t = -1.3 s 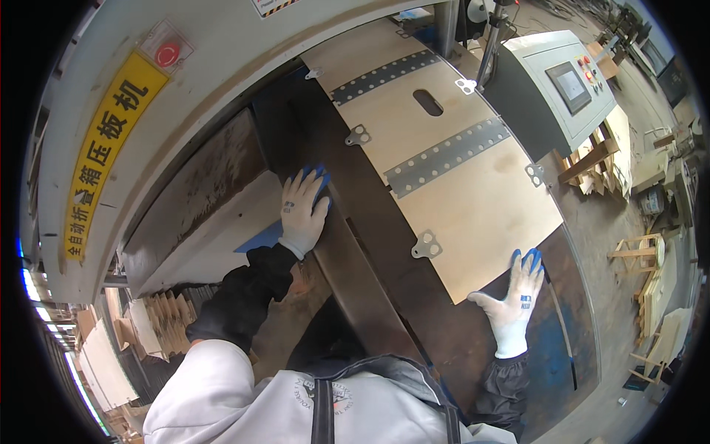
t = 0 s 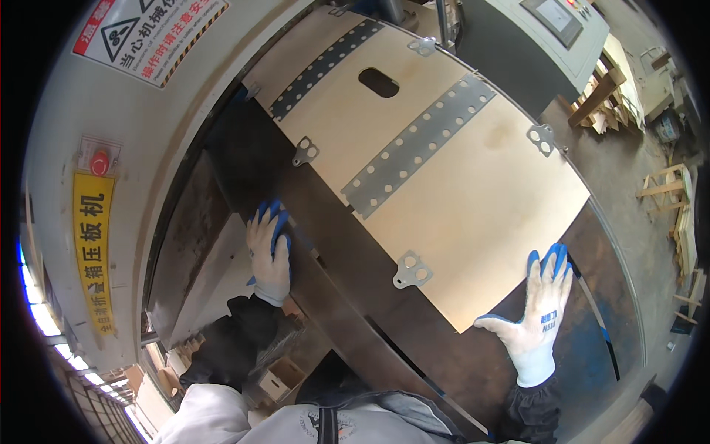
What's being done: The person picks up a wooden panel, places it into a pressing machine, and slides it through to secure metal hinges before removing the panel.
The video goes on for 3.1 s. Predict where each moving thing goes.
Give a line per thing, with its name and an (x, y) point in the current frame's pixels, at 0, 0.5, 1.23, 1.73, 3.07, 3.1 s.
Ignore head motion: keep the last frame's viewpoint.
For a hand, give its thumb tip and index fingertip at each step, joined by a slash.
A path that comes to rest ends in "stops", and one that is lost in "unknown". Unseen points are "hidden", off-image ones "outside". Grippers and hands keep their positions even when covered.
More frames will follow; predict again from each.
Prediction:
hinged plywood panel with metal strips: hidden (417, 140) (404, 175) (359, 182) (327, 124) (328, 124)
left hand: (280, 237)/(281, 214) (279, 217)/(276, 199) (303, 228)/(301, 213) (294, 273)/(300, 267) (252, 137)/(271, 138) (252, 137)/(271, 138)

